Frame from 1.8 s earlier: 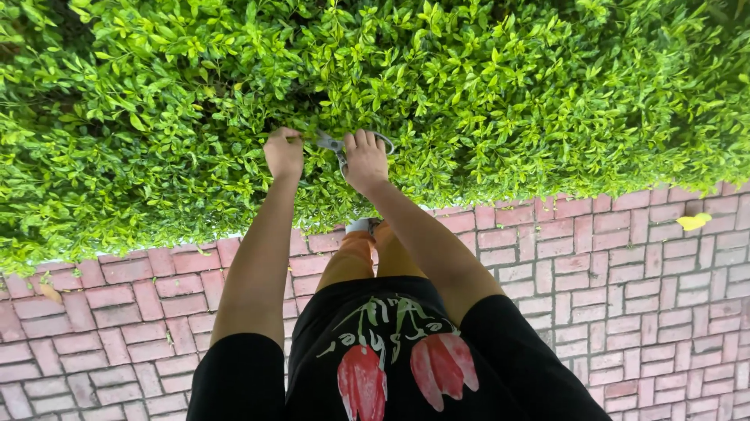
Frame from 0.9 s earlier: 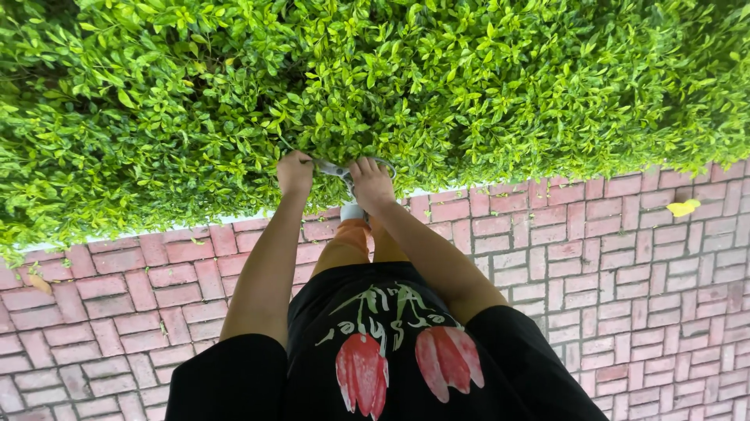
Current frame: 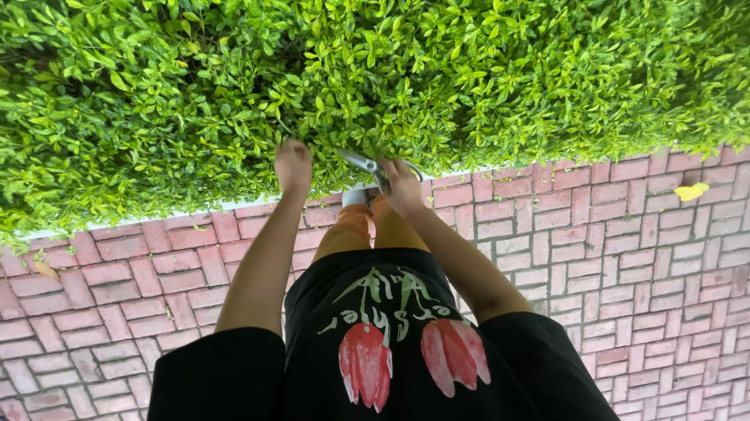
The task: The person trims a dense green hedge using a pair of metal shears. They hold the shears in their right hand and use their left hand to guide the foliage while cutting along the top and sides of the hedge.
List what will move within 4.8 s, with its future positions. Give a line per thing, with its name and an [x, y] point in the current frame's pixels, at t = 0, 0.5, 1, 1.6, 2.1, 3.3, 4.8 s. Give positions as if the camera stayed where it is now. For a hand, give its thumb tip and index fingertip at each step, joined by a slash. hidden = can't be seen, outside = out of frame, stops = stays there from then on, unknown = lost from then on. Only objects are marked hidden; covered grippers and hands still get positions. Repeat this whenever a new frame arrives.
metal shears with gray loop handles: [375, 168] [352, 175] [342, 174] [327, 170] [439, 175] [481, 67] [460, 80]
left hand: [307, 152]/[302, 149] [317, 174]/[315, 172] [281, 161]/[265, 143] [296, 147]/[297, 141] [301, 113]/[272, 83] [451, 59]/[455, 50] [387, 72]/[386, 60]
right hand: [385, 184]/[380, 160] [369, 183]/[358, 163] [351, 191]/[350, 166] [342, 180]/[337, 161] [441, 187]/[446, 172] [491, 86]/[495, 61] [471, 98]/[473, 71]

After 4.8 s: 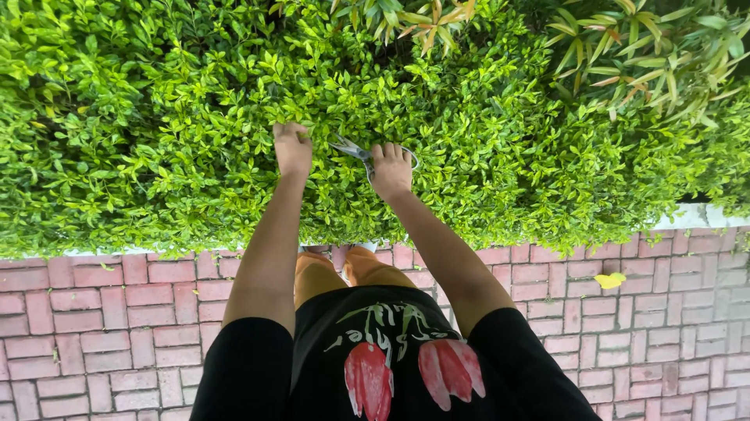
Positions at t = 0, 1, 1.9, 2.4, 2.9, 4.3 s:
metal shears with gray loop handles: [364, 154] [364, 156] [349, 139] [359, 145] [352, 152] [374, 203]
left hand: [305, 140]/[303, 131] [309, 152]/[305, 140] [308, 121]/[311, 117] [286, 127]/[289, 118] [326, 140]/[322, 133] [315, 191]/[303, 177]
right hand: [375, 170]/[375, 148] [373, 169]/[375, 150] [355, 164]/[361, 134] [367, 162]/[368, 139] [364, 161]/[363, 145] [380, 220]/[384, 198]

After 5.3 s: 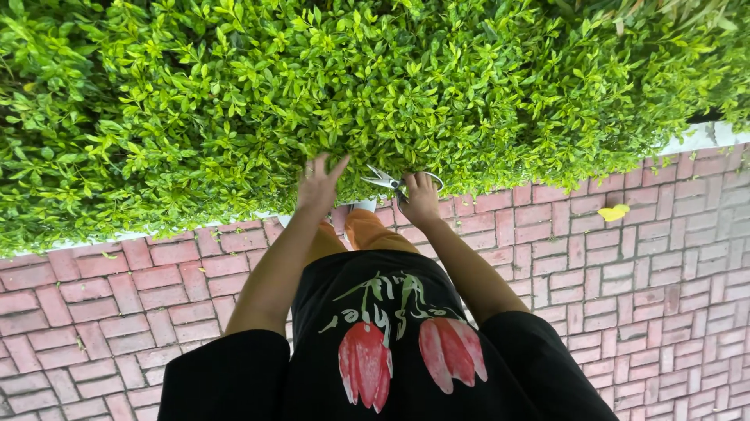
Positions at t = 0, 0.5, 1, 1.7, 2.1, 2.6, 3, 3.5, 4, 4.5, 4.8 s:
metal shears with gray loop handles: [397, 185] [409, 198] [371, 173] [358, 182] [376, 190] [395, 190] [382, 177] [362, 150] [367, 73] [359, 43] [356, 37]
left hand: [319, 187]/[346, 153] [347, 174]/[357, 163] [344, 166]/[347, 163] [319, 171]/[315, 171] [328, 169]/[330, 158] [376, 170]/[382, 164] [331, 155]/[328, 141] [333, 129]/[335, 127] [290, 102]/[283, 87] [320, 37]/[324, 10] [331, 35]/[334, 28]
right hand: [402, 199]/[404, 173] [415, 211]/[419, 191] [381, 183]/[380, 165] [371, 196]/[365, 175] [386, 204]/[385, 182] [393, 208]/[404, 185] [389, 194]/[391, 171] [375, 162]/[371, 142] [376, 92]/[377, 63] [365, 68]/[371, 33] [369, 54]/[366, 23]

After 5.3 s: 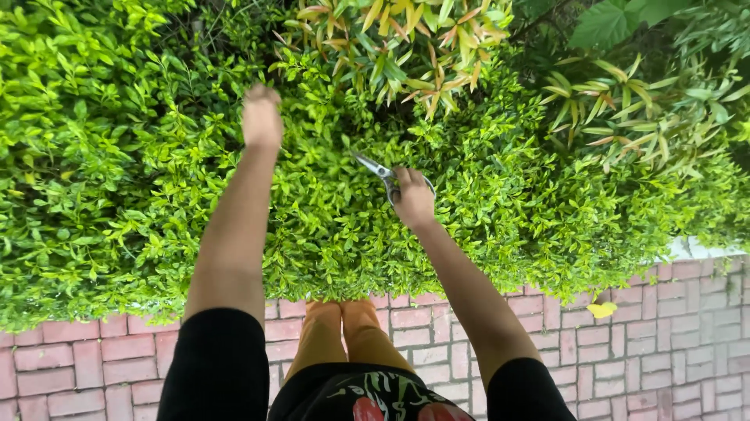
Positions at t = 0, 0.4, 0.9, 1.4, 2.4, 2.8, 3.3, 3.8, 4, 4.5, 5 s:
metal shears with gray loop handles: [387, 175] [406, 160] [382, 128] [370, 107] [348, 83] [375, 103] [351, 125] [319, 141] [312, 138] [326, 132] [447, 172]
left hand: [265, 107]/[275, 98] [343, 88]/[337, 66] [355, 105]/[360, 97] [322, 96]/[325, 91] [312, 83]/[310, 76] [284, 78]/[273, 44] [303, 93]/[297, 84] [278, 119]/[282, 119] [276, 111]/[279, 111] [285, 112]/[291, 95] [342, 129]/[349, 120]
right hand: [398, 191]/[396, 168] [405, 182]/[415, 158] [388, 150]/[394, 128] [380, 129]/[383, 99] [363, 94]/[359, 75] [382, 127]/[386, 95] [366, 140]/[362, 120] [329, 164]/[331, 133] [327, 156]/[326, 135] [336, 156]/[339, 133] [438, 191]/[457, 169]

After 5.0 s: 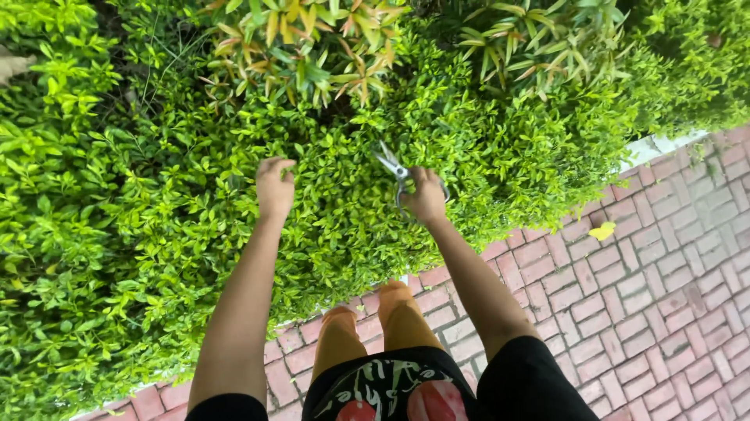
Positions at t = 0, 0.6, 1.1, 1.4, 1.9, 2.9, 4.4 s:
metal shears with gray loop handles: [402, 174] [405, 124] [425, 93] [412, 65] [413, 90] [376, 113] [483, 145]
left hand: [289, 172]/[292, 161] [369, 123]/[372, 108] [327, 121]/[320, 106] [346, 118]/[346, 104] [393, 99]/[396, 84] [342, 139]/[334, 136] [346, 129]/[348, 114]
right hand: [401, 195]/[410, 169] [411, 139]/[412, 117] [435, 111]/[433, 91] [410, 80]/[421, 59] [424, 104]/[422, 84] [390, 111]/[382, 102] [479, 163]/[490, 139]

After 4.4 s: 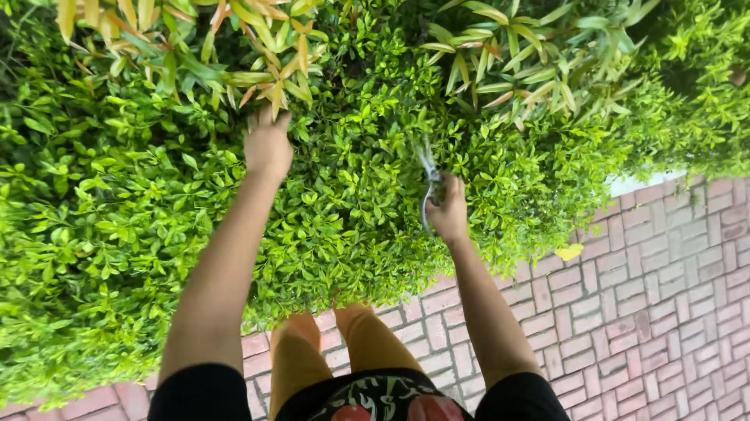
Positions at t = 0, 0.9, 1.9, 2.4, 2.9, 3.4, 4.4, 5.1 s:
metal shears with gray loop handles: [434, 178] [426, 203] [403, 168] [443, 188] [431, 159] [436, 164] [441, 175] [408, 136]
left hand: [282, 138]/[286, 121] [387, 178]/[392, 164] [381, 141]/[384, 139] [413, 133]/[428, 116] [409, 130]/[413, 119] [400, 132]/[403, 122] [377, 109]/[378, 97] [384, 114]/[389, 111]
right hand: [427, 197]/[441, 173] [421, 223]/[436, 197] [408, 188]/[416, 167] [434, 206]/[452, 187] [433, 176]/[441, 156] [440, 174]/[443, 162] [442, 193]/[451, 173] [412, 162]/[422, 134]

